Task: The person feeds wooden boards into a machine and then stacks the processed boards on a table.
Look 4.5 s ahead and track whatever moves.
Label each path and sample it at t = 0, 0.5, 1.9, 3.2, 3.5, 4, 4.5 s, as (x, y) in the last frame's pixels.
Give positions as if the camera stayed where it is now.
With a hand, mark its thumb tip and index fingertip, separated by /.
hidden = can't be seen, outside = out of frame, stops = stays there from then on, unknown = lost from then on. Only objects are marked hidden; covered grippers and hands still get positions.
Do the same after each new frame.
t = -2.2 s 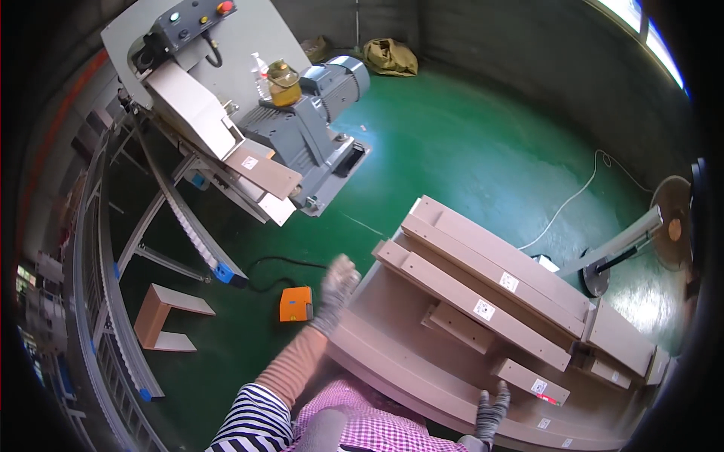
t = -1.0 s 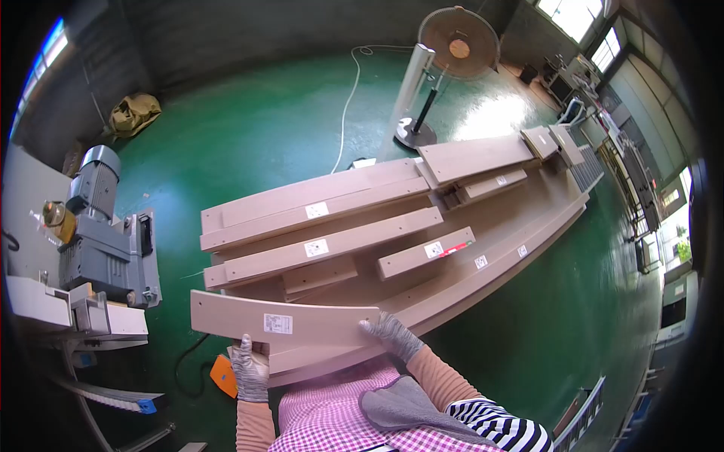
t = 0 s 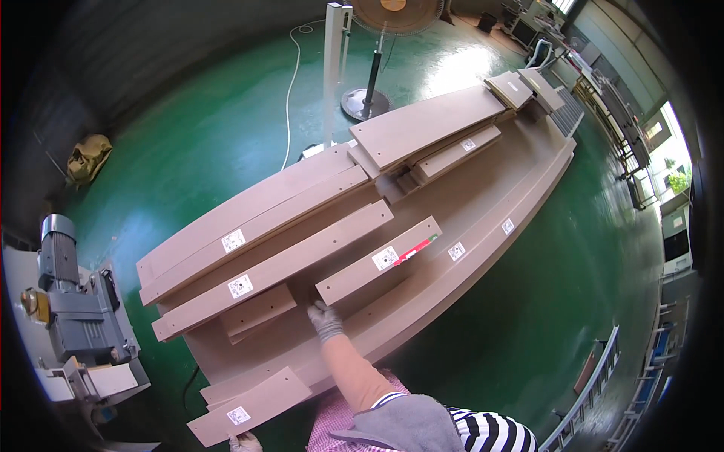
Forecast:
short wooden board with white label: (249, 408) (263, 375) (368, 262) stops
stack of short boards with red strip label: (379, 261) (419, 231) (489, 171) (516, 115) stops
short wooden board with white label: hidden hidden hidden hidden (82, 390) (82, 390) (89, 373)
left hand: (229, 437)/(231, 425) (242, 405)/(240, 398) (428, 201)/(434, 198) (515, 149)/(511, 147) (349, 319)/(335, 297) (114, 407)/(124, 390) (104, 374)/(106, 367)
right hand: (317, 302)/(315, 298) (357, 275)/(360, 263) (507, 161)/(494, 164) (538, 139)/(534, 135) (510, 198)/(506, 181) (310, 359)/(298, 354) (210, 417)/(211, 403)

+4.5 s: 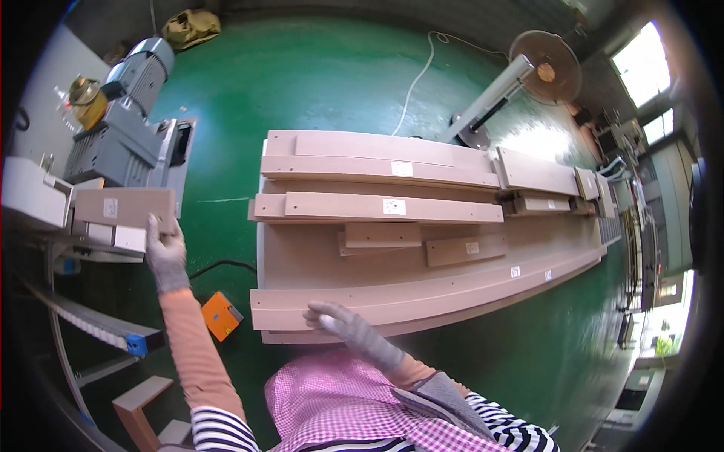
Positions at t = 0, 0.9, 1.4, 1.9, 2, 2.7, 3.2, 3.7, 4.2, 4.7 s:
short wooden board with white label: (124, 208) (472, 261) (453, 249) (452, 254) (456, 251) (456, 251) (456, 251) hidden hidden hidden
short wooden board with white label: hidden hidden hidden (90, 213) (90, 213) (217, 237) (438, 279) (464, 254) stops
left hand: (146, 219)/(151, 213) (416, 275)/(409, 269) (420, 264)/(404, 253) (379, 286)/(377, 278) (286, 281)/(303, 274) (284, 274)/(273, 260) (367, 286)/(355, 276) (413, 271)/(403, 262) (326, 296)/(320, 288) (95, 263)/(114, 251)
right hand: (323, 319)/(312, 305) (506, 256)/(508, 253) (483, 250)/(494, 242) (491, 257)/(504, 247) (489, 262)/(501, 254) (293, 276)/(294, 253) (484, 277)/(481, 273) (487, 258)/(498, 250) (442, 285)/(447, 271) (316, 288)/(311, 281)

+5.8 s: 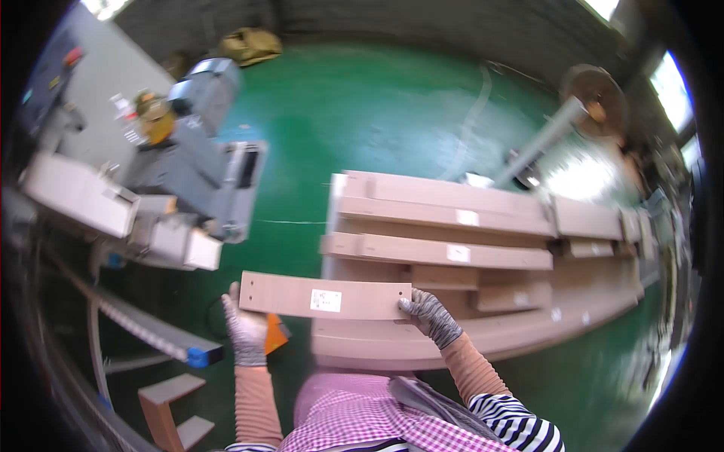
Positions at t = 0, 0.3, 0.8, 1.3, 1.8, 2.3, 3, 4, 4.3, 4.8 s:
short wooden board with white label: (326, 297) (480, 312) (510, 298) (506, 297) (514, 295) (514, 295) (514, 295) (514, 295) (514, 295) hidden
short wooden board with large red label: hidden hidden hidden hidden hidden hidden (154, 227) (361, 315) (509, 311) (519, 295)
left hand: (233, 296)/(245, 282) (418, 311)/(412, 298) (478, 313)/(465, 293) (457, 323)/(448, 308) (197, 287)/(208, 272) (158, 277)/(170, 268) (159, 261)/(179, 263) (305, 311)/(304, 301) (454, 321)/(446, 304) (474, 310)/(457, 294)
right hand: (402, 298)/(393, 292) (523, 315)/(523, 312) (534, 298)/(547, 290) (533, 297)/(543, 290) (385, 334)/(382, 328) (340, 321)/(337, 315) (336, 328)/(334, 323) (420, 327)/(413, 319) (530, 310)/(534, 304) (531, 292)/(544, 287)

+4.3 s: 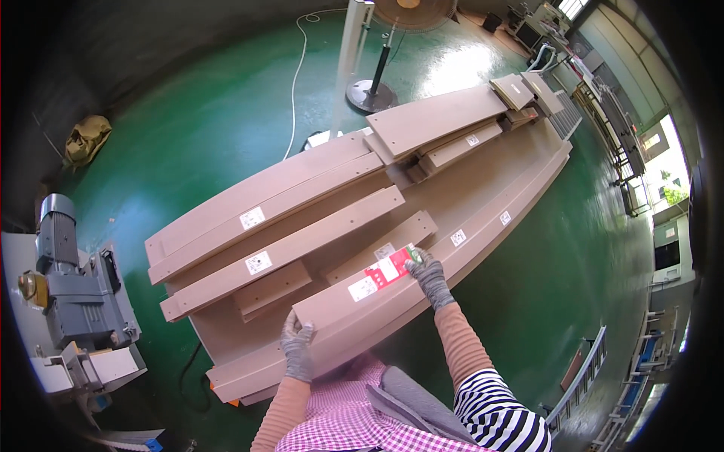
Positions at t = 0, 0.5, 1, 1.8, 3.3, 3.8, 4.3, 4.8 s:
short wooden board with large red label: (356, 290) (379, 253) (380, 253) (384, 254) (384, 254) (384, 254) (384, 254) hidden
short wooden board with white label: hidden hidden hidden hidden (85, 354) (109, 353) (291, 326) (380, 252)
left hand: (308, 324)/(293, 309) (338, 293)/(310, 287) (329, 292)/(315, 289) (133, 416)/(132, 405) (107, 368)/(115, 351) (153, 356)/(152, 349) (232, 346)/(217, 330) (344, 290)/(323, 283)
right hand: (402, 263)/(409, 251) (406, 233)/(424, 217) (412, 228)/(426, 217) (242, 386)/(238, 383) (218, 377)/(216, 373) (182, 366)/(180, 350) (368, 306)/(368, 291) (425, 226)/(434, 215)

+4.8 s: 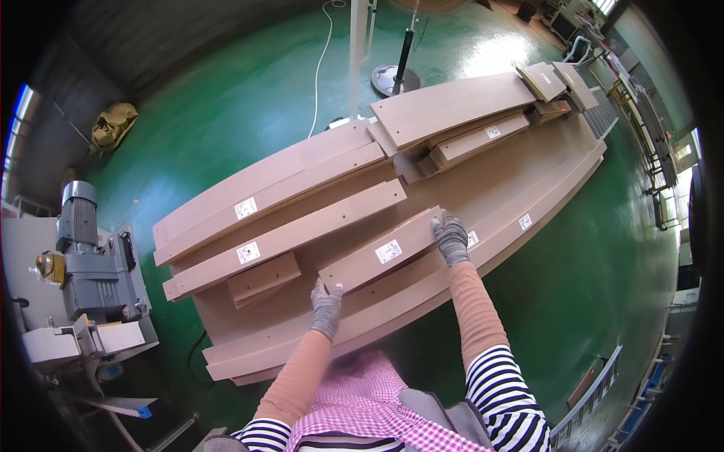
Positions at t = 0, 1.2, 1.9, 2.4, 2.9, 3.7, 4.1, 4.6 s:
short wooden board with white label: hidden hidden (92, 334) (96, 339) (179, 343) (385, 249) (385, 252) (385, 255)
left hand: (343, 286)/(324, 276) (120, 372)/(121, 361) (96, 344)/(110, 346) (114, 343)/(119, 341) (199, 355)/(198, 343) (345, 294)/(334, 282) (357, 298)/(327, 272) (349, 296)/(329, 270)
right hand: (437, 226)/(448, 214) (225, 352)/(220, 344) (207, 356)/(205, 351) (194, 359)/(194, 351) (234, 353)/(241, 346) (428, 230)/(442, 211) (431, 236)/(447, 217) (435, 235)/(449, 219)

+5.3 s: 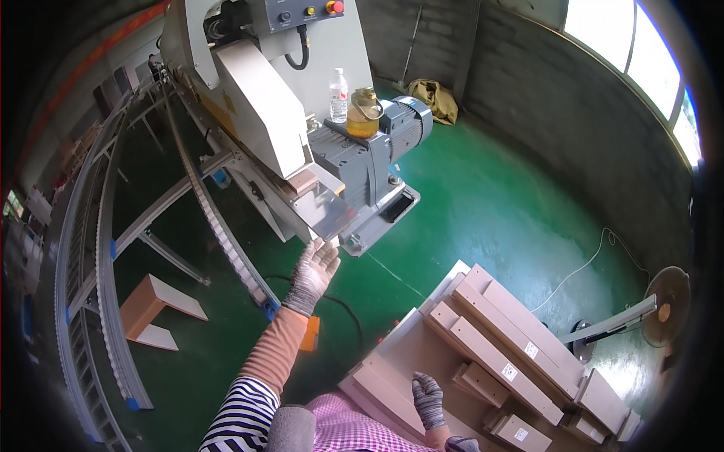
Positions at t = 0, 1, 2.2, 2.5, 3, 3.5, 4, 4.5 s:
short wooden board with white label: (301, 181) (318, 189) (522, 438) (519, 438) (521, 435) (521, 435) hidden hidden
left hand: (310, 244)/(322, 241) (335, 356)/(335, 344) (498, 438)/(505, 421) (477, 438)/(484, 422) (431, 383)/(429, 369) (305, 286)/(300, 274) (273, 272)/(269, 260) (277, 274)/(273, 263)
right hand: (415, 383)/(415, 378) (319, 217)/(340, 189) outside/(538, 433) (518, 451)/(529, 434) (444, 442)/(445, 432) (417, 392)/(416, 381) (383, 346)/(380, 332) (365, 287)/(364, 267)

